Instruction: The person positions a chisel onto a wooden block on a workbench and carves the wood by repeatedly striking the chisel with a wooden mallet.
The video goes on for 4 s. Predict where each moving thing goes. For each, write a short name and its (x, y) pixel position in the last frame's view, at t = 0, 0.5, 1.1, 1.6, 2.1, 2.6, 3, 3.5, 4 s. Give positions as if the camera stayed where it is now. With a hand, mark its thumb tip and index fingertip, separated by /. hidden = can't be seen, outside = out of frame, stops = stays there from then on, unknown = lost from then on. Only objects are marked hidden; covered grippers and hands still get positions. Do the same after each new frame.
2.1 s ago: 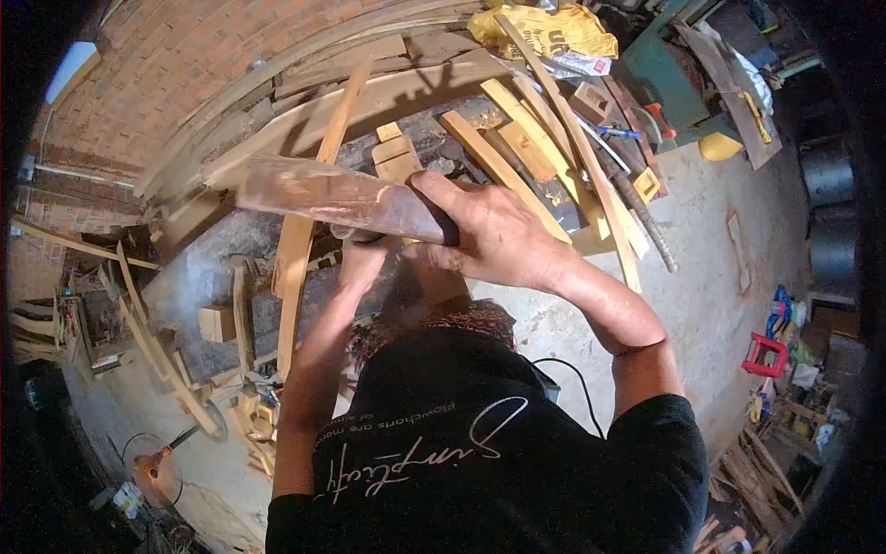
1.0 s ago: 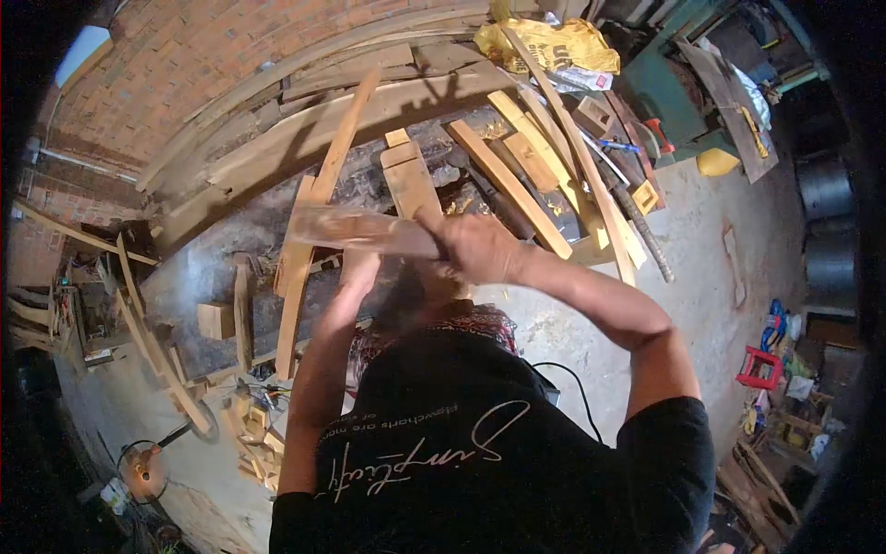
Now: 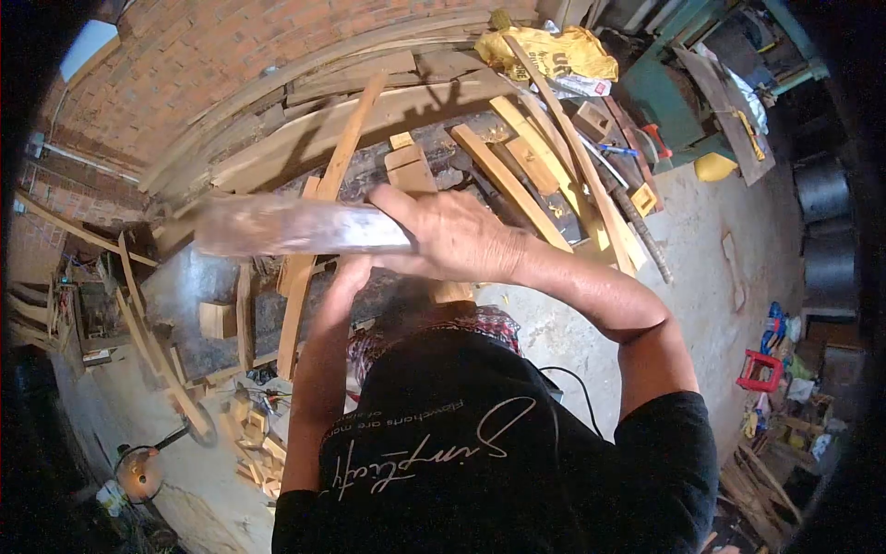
wooden mallet: (339, 229) (378, 233) (418, 204) (465, 251) (471, 251) (475, 238) (458, 155) (414, 202) (371, 218)
wood-handled chisel: hidden hidden (352, 235) (363, 233) (371, 226) (371, 234) (375, 222) (381, 231) hidden
left hand: (389, 234)/(385, 217) (384, 236)/(383, 220) (385, 232)/(376, 232) (398, 228)/(388, 231) (404, 227)/(398, 225) (409, 228)/(397, 227) (411, 219)/(398, 222) (410, 221)/(404, 202) (385, 228)/(380, 219)
right hand: (388, 259)/(382, 206) (414, 251)/(399, 209) (454, 241)/(452, 199) (493, 290)/(505, 269) (494, 287)/(506, 268) (491, 278)/(507, 257) (480, 221)/(503, 181) (475, 239)/(467, 195) (450, 253)/(426, 196)

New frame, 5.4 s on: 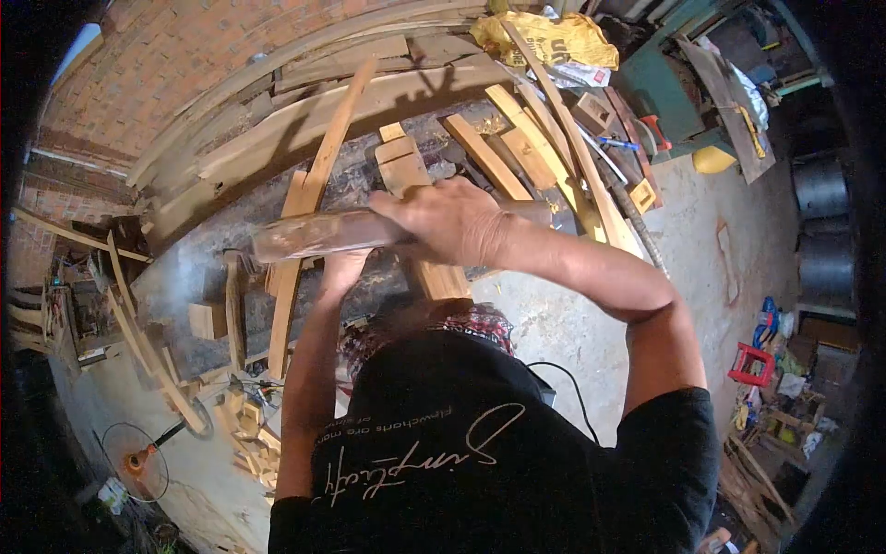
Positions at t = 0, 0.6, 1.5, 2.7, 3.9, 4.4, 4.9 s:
wooden mallet: (357, 230) (335, 228) (339, 205) (328, 220) (423, 230) (451, 226) (454, 228)
left hand: (373, 229)/(370, 221) (376, 228)/(370, 210) (367, 216)/(359, 201) (360, 222)/(374, 206) (404, 236)/(397, 225) (420, 234)/(411, 221) (416, 235)/(406, 218)
right hand: (404, 239)/(383, 200) (380, 245)/(353, 206) (381, 226)/(357, 179) (424, 271)/(406, 184) (467, 288)/(479, 232) (487, 290)/(502, 248) (463, 324)/(500, 277)

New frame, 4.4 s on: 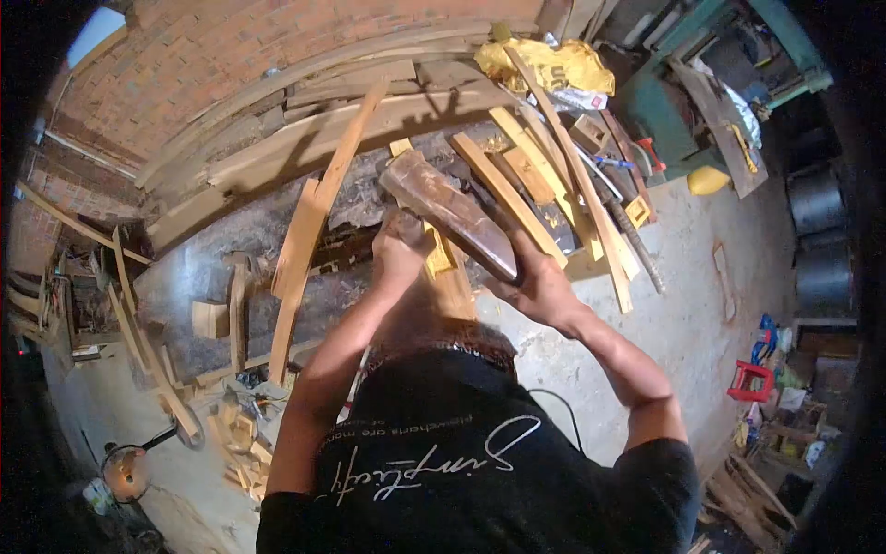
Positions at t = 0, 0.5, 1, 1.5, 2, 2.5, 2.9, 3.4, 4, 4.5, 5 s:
wooden mallet: (460, 222) (466, 211) (492, 237) (522, 227) (487, 204) (414, 242) (424, 238) (474, 261) (482, 260) (491, 253) (408, 204)
wood-handled chisel: (407, 227) (410, 228) (425, 218) (413, 224) (410, 227) (403, 231) (397, 233) (390, 237) (345, 236) (378, 243) hidden
left hand: (429, 235)/(421, 222) (425, 235)/(416, 219) (435, 236)/(428, 220) (431, 238)/(416, 220) (425, 236)/(417, 226) (425, 240)/(418, 220) (417, 233)/(405, 218) (414, 238)/(400, 233) (365, 229)/(358, 227) (406, 240)/(393, 238) (423, 244)/(414, 232)
right hand: (493, 282)/(506, 242) (473, 299)/(507, 256) (455, 335)/(502, 282) (489, 318)/(532, 257) (475, 286)/(506, 216) (444, 297)/(460, 251) (435, 292)/(458, 257) (462, 288)/(486, 283) (464, 282)/(493, 285) (480, 281)/(503, 274) (455, 285)/(485, 220)

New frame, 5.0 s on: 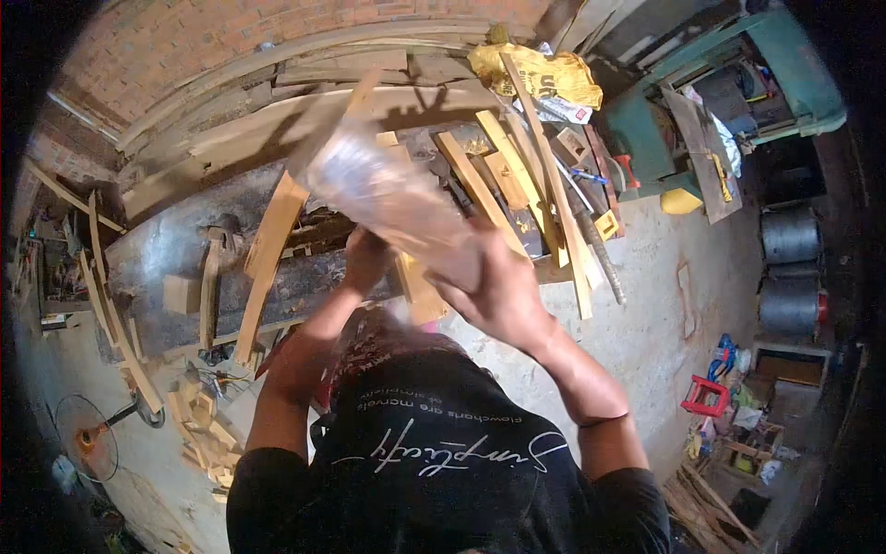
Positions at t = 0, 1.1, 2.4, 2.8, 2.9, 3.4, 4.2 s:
wooden mallet: (401, 205) (367, 202) (372, 211) (372, 216) (393, 228) (470, 231) (465, 245)
wood-handled chisel: hidden (342, 245) (360, 223) (370, 226) (373, 227) (388, 232) (388, 243)
left hand: (401, 238)/(394, 226) (369, 244)/(357, 239) (379, 216)/(374, 217) (370, 208)/(372, 205) (378, 206)/(375, 201) (408, 246)/(401, 232) (414, 247)/(406, 247)
right hand: (437, 283)/(471, 227) (402, 276)/(419, 230) (415, 253)/(421, 214) (417, 256)/(422, 214) (429, 261)/(433, 223) (472, 285)/(494, 254) (481, 302)/(500, 262)

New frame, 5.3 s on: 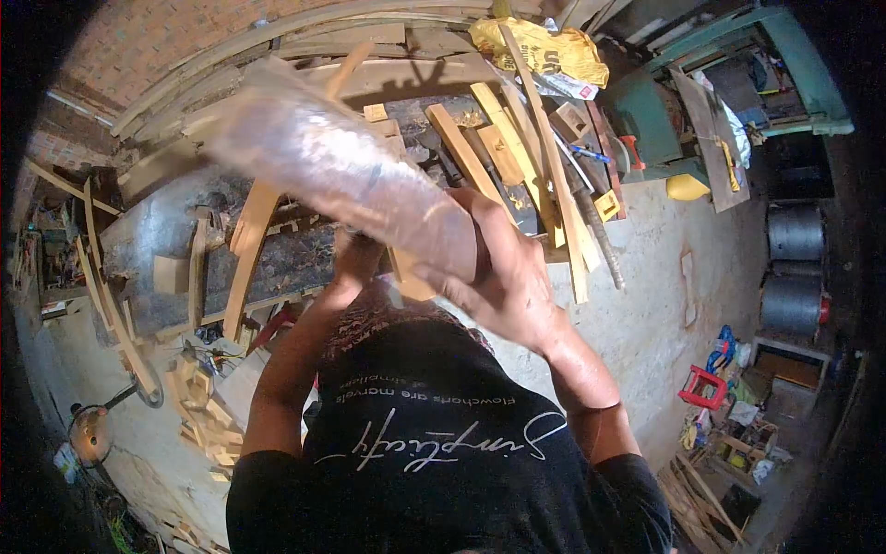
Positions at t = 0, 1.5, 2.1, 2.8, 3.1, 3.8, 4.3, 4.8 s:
wooden mallet: (367, 180) (349, 199) (386, 172) (442, 222) (441, 211) stops
wood-handled chisel: hidden (318, 230) (318, 215) (333, 208) (330, 211) (305, 216) (391, 180) (395, 188)
pinch of wood shavings: hidden hidden hidden hidden hidden hidden (411, 227) (432, 234)
left hand: (383, 224)/(381, 215) (354, 225)/(346, 217) (353, 216)/(346, 215) (364, 206)/(357, 207) (359, 208)/(351, 206) (326, 207)/(326, 210) (397, 193)/(382, 185) (397, 198)/(383, 185)
right hand: (432, 276)/(454, 196) (401, 252)/(403, 201) (414, 236)/(427, 192) (440, 254)/(459, 238) (419, 247)/(441, 221) (406, 234)/(416, 230) (403, 223)/(411, 227) (439, 218)/(439, 224)

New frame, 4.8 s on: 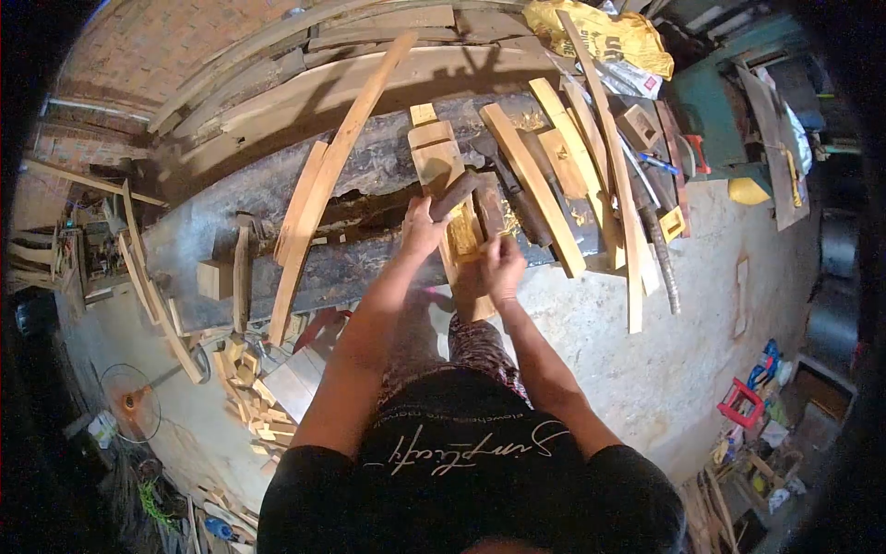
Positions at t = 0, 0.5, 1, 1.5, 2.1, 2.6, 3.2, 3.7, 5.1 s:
wooden mallet: (491, 222) (491, 222) (496, 240) (545, 275) (603, 422) (509, 407) (506, 422) (532, 474) (527, 453)
wood-handled chisel: (446, 202) (444, 202) (418, 207) (445, 272) (504, 341) (495, 349) (495, 344) (492, 345) (482, 347)
pinch of wood shavings: (486, 247) (537, 322) hidden hidden (528, 295) stops
left hand: (448, 214)/(433, 199) (453, 216)/(440, 202) (456, 209)/(446, 207) (479, 271)/(465, 268) (498, 344)/(503, 333) (489, 340)/(496, 336) (485, 333)/(496, 331) (489, 342)/(499, 336) (482, 337)/(493, 333)
right hand: (494, 241)/(493, 247) (548, 311)/(549, 321) (497, 272)/(514, 272) (529, 315)/(544, 305) (540, 413)/(560, 407) (463, 413)/(491, 408) (468, 411)/(486, 409) (490, 443)/(504, 449) (487, 428)/(508, 432)

